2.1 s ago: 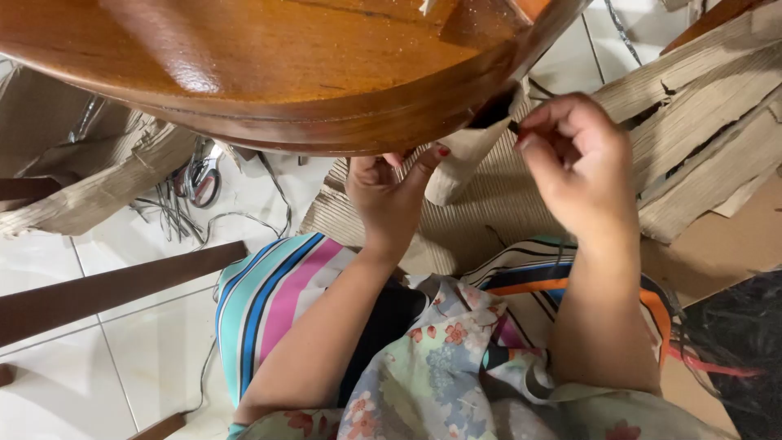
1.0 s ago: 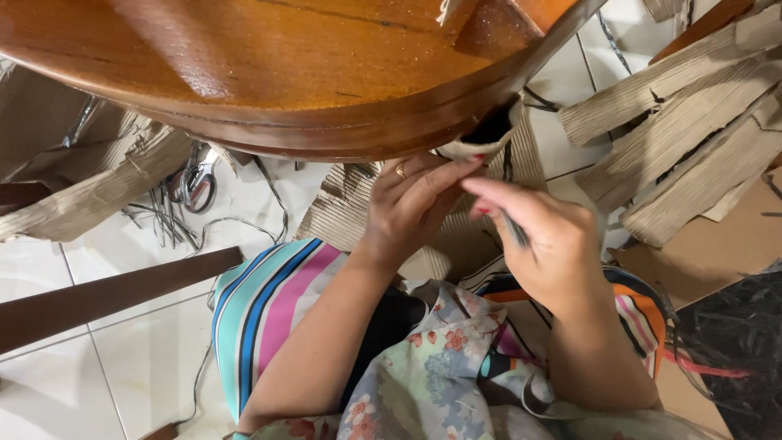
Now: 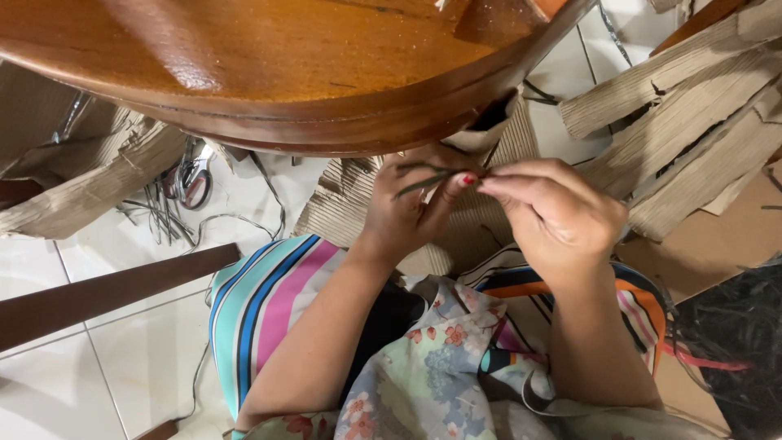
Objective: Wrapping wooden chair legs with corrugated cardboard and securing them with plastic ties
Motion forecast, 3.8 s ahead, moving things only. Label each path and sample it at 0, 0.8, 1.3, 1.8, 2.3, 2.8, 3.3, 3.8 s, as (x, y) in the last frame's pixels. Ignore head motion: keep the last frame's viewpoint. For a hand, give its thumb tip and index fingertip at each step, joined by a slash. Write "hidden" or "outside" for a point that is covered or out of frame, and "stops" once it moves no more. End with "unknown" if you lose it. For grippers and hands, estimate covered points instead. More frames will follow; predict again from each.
black plastic tie: (445, 175) (462, 169) (450, 185) (446, 180) (431, 168) (447, 149) (450, 149) (469, 150)
left hand: (471, 179)/(476, 176) (453, 195)/(453, 186) (449, 196)/(450, 200) (397, 189)/(401, 186) (374, 162)/(369, 158) (369, 148)/(358, 146) (439, 154)/(430, 147) (453, 155)/(451, 152)
right hand: (495, 177)/(485, 185) (493, 182)/(474, 185) (486, 181)/(462, 181) (471, 188)/(480, 178) (470, 199)/(474, 208) (479, 148)/(499, 152) (468, 144)/(494, 150) (496, 180)/(520, 186)

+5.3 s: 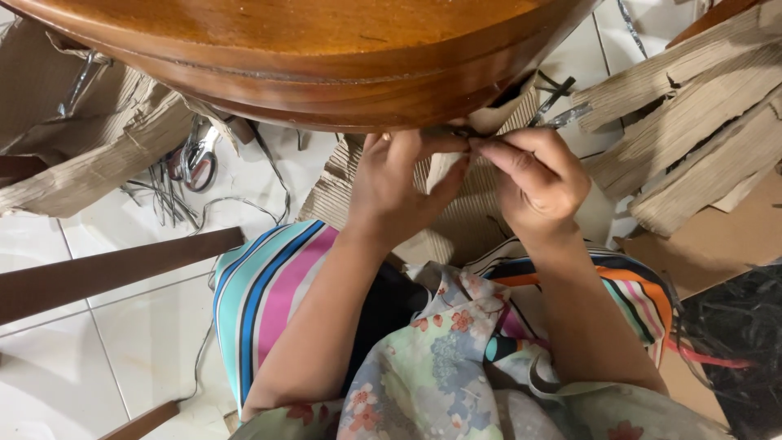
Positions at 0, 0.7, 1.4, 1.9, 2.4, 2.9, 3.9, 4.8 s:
black plastic tie: (470, 134) (462, 136) (459, 144) (458, 146) (477, 135) (473, 118) stops
black plastic tie: hidden hidden hidden hidden hidden hidden (733, 315) (781, 329)
left hand: (466, 154)/(450, 140) (454, 155)/(443, 141) (453, 160)/(415, 120) (464, 172)/(410, 158) (448, 126)/(428, 117) (443, 252)/(441, 237) (701, 369)/(715, 380) (723, 341)/(733, 305)
right hand: (497, 138)/(479, 149) (487, 132)/(469, 138) (460, 164)/(466, 163) (456, 164)/(464, 163) (510, 138)/(515, 153) (540, 213)/(532, 184) (710, 342)/(724, 337) (768, 342)/(756, 329)

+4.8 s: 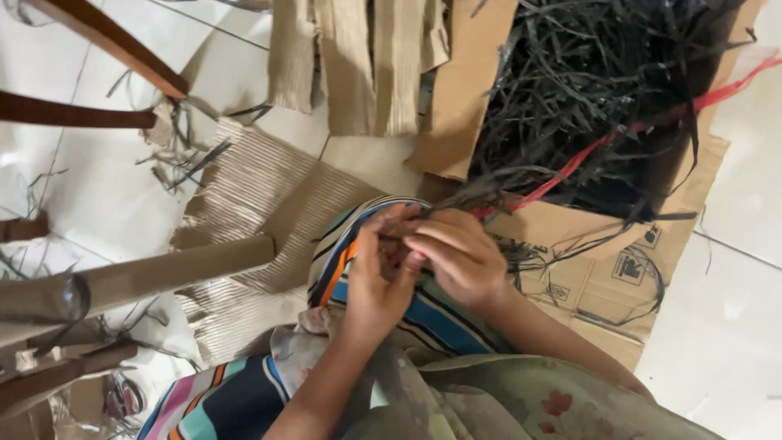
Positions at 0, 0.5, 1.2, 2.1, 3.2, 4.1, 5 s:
black plastic tie: (442, 205) (219, 275) (190, 298) (185, 258) (202, 285) (228, 276) (205, 267)
left hand: (425, 250)/(403, 218) (167, 307)/(166, 290) (154, 334)/(154, 320) (189, 272)/(186, 270) (221, 281)/(222, 284) (223, 280)/(238, 298) (201, 290)/(210, 288)
right hand: (418, 242)/(404, 239) (254, 238)/(238, 242) (229, 265)/(232, 267) (201, 227)/(222, 217) (211, 297)/(181, 290) (242, 270)/(234, 270) (222, 236)/(211, 245)

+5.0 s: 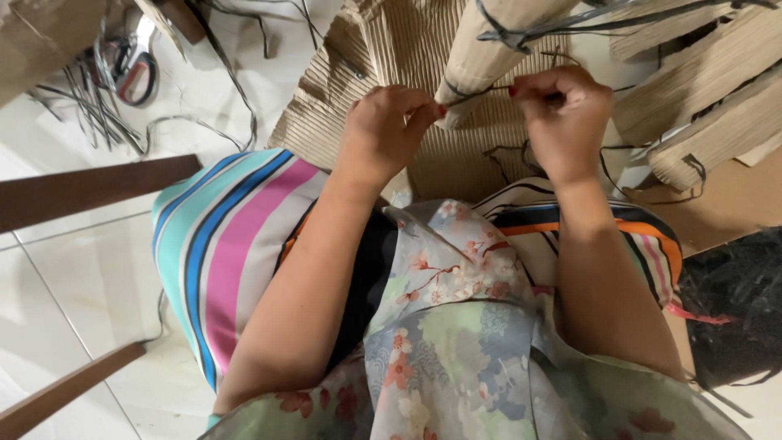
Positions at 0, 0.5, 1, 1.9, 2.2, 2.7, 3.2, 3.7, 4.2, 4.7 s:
left hand: (434, 111)/(439, 117) (470, 108)/(465, 108) (477, 112)/(471, 103) (475, 118)/(470, 104) (468, 120)/(464, 102) (473, 107)/(468, 103) (467, 114)/(465, 110) (461, 108)/(464, 109) (460, 116)/(468, 109) (437, 98)/(445, 87)
right hand: (518, 91)/(512, 90) (514, 115)/(511, 110) (462, 143)/(465, 126) (457, 114)/(468, 110) (467, 112)/(476, 110) (477, 112)/(480, 100) (474, 109)/(478, 98) (475, 106)/(490, 98) (472, 112)/(491, 87) (502, 98)/(521, 98)

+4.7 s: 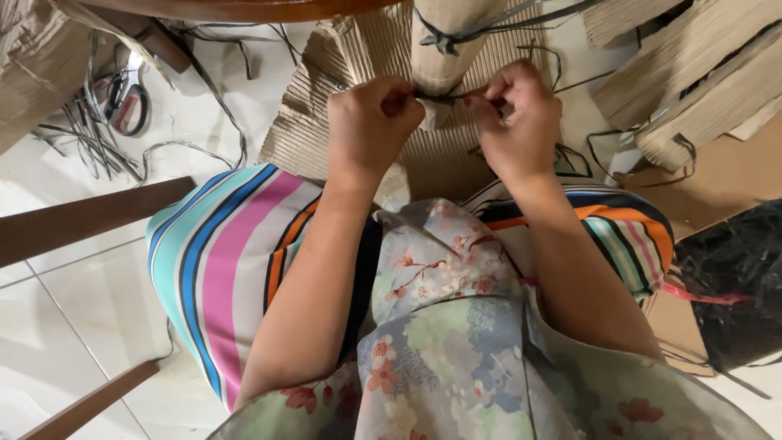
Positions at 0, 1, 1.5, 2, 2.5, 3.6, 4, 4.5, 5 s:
black plastic tie: hidden (497, 78) outside (480, 53) (401, 110) (439, 153) (439, 143) (428, 135) (425, 134)
left hand: (409, 103)/(415, 92) (428, 160)/(435, 150) (355, 113)/(371, 101) (397, 77)/(396, 30) (389, 121)/(393, 112) (431, 156)/(437, 153) (427, 132)/(412, 132) (418, 138)/(418, 126) (411, 134)/(408, 129)
right hand: (473, 97)/(490, 96) (523, 89)/(521, 87) (550, 29)/outside (485, 59)/(485, 57) (462, 84)/(458, 77) (434, 158)/(440, 152) (442, 145)/(441, 141) (438, 137)/(435, 133) (433, 137)/(443, 134)

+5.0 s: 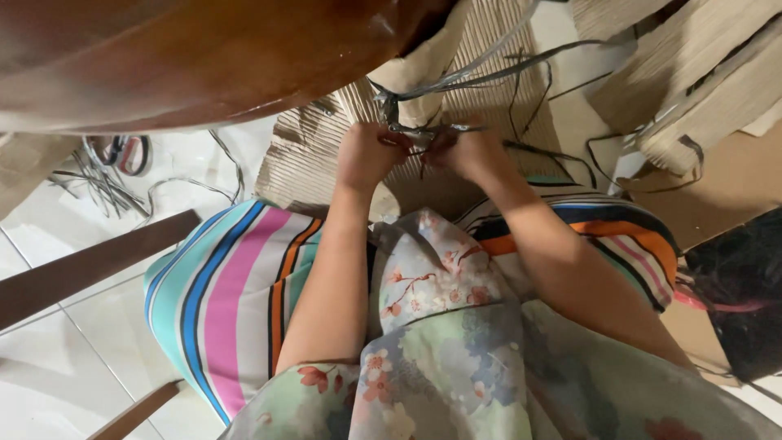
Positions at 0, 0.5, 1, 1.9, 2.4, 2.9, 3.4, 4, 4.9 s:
black plastic tie: (419, 152) (433, 144) (406, 94) (418, 97) (414, 87) (420, 86) (414, 89) (424, 88) (440, 106)
left hand: (405, 153)/(402, 148) (394, 122)/(391, 107) (401, 66)/(399, 71) (408, 102)/(412, 97) (418, 92)/(395, 97) (422, 93)/(400, 110) (389, 83)/(401, 88) (399, 97)/(405, 117) (437, 96)/(440, 92)
right hand: (428, 154)/(438, 150) (425, 146)/(435, 149) (421, 88)/(413, 95) (427, 101)/(434, 94) (423, 89)/(437, 97) (436, 100)/(448, 84) (432, 101)/(428, 97) (471, 63)/(453, 49) (450, 120)/(447, 120)

